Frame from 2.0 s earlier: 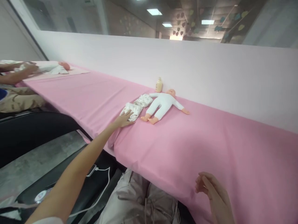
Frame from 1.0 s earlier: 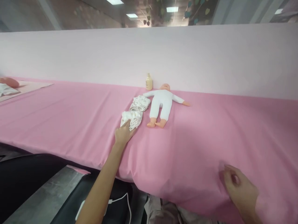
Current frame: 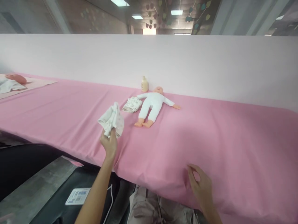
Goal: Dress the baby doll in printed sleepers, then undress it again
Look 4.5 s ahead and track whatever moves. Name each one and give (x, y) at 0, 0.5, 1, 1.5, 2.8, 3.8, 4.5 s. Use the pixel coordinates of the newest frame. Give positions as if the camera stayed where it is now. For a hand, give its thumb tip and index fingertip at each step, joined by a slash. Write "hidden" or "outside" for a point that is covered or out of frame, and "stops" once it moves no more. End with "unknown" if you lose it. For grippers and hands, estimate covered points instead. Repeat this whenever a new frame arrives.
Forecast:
printed baby shirt: (112, 119) (199, 196) (216, 153) (212, 153) (246, 147) (184, 121) (184, 128)
printed baby pants: (115, 127) (192, 205) (210, 164) (207, 165) (245, 174) stops
left hand: (114, 129)/(112, 126) outside outside outside (198, 159)/(204, 145) (187, 95)/(190, 98) (180, 104)/(191, 102)
right hand: (187, 167)/(186, 165) (212, 214)/(221, 187) (220, 161)/(224, 154) (211, 163)/(216, 153) (276, 129)/(262, 120) (200, 104)/(198, 95) (195, 114)/(196, 110)

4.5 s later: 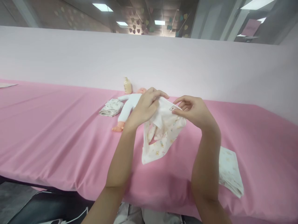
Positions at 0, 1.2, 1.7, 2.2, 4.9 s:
baby doll with white body: (132, 103) (132, 103) (132, 103) (132, 103) (139, 100)
printed baby shirt: (162, 129) (161, 119) (165, 114) (174, 150) (169, 121)
left hand: (155, 101)/(167, 98) (142, 93)/(143, 92) (133, 88)/(134, 87) (135, 111)/(134, 108) (137, 103)/(131, 96)
right hand: (172, 111)/(173, 107) (180, 103)/(180, 100) (204, 95)/(199, 91) (227, 102)/(225, 103) (145, 94)/(145, 98)

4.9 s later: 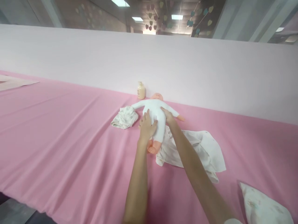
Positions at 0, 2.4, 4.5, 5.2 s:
baby doll with white body: (156, 112) (194, 144) (200, 145) (192, 148)
printed baby shirt: (196, 151) (196, 151) (170, 141) (177, 142)
right hand: (163, 107)/(163, 110) (201, 143)/(199, 144) (180, 129)/(179, 126) (195, 128)/(194, 130)

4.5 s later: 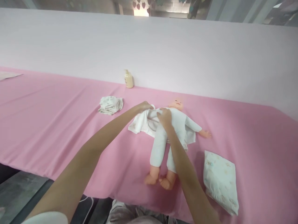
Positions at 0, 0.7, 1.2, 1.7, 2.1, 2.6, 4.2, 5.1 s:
baby doll with white body: (173, 124) (165, 127) (163, 129) (162, 130) (160, 124) (158, 125) (155, 128) (157, 128)
printed baby shirt: (149, 123) (155, 123) (160, 124) (159, 117) (155, 118) (154, 118) (167, 120) (163, 128)
right hand: (159, 113)/(160, 110) (172, 110)/(173, 113) (174, 113)/(176, 117) (191, 130)/(190, 125) (194, 108)/(191, 105) (184, 120)/(185, 117) (154, 132)/(145, 127) (170, 112)/(167, 115)

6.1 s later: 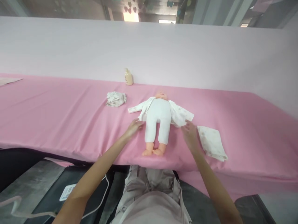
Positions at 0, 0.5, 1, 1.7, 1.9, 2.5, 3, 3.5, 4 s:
baby doll with white body: (159, 111) (161, 111) (162, 121) stops
printed baby pants: (212, 142) (212, 142) (210, 141) outside (172, 211) (160, 124) (155, 122) (157, 124) (158, 116)
left hand: (143, 123)/(142, 119) (151, 130)/(149, 121) (155, 153)/(153, 143) outside/(169, 198) (140, 177)/(145, 164) (164, 102)/(160, 106) (161, 100)/(158, 100) (155, 106)/(153, 106) (152, 95)/(153, 93)
right hand: (182, 127)/(184, 121) (168, 140)/(168, 132) (214, 157)/(211, 150) outside (202, 210)/(211, 200) (169, 94)/(169, 93) (156, 103)/(157, 99) (156, 110)/(160, 110) (156, 103)/(155, 103)

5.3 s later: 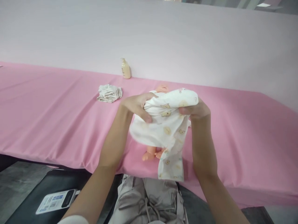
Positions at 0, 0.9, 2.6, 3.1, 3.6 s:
baby doll with white body: (152, 151) (152, 151) hidden hidden (152, 107)
printed baby pants: (165, 121) (162, 108) (156, 121) (156, 128) (151, 118)
right hand: (178, 111)/(163, 98) (159, 114)/(155, 95) (157, 104)/(154, 92) (160, 108)/(154, 110) (149, 129)/(146, 125)

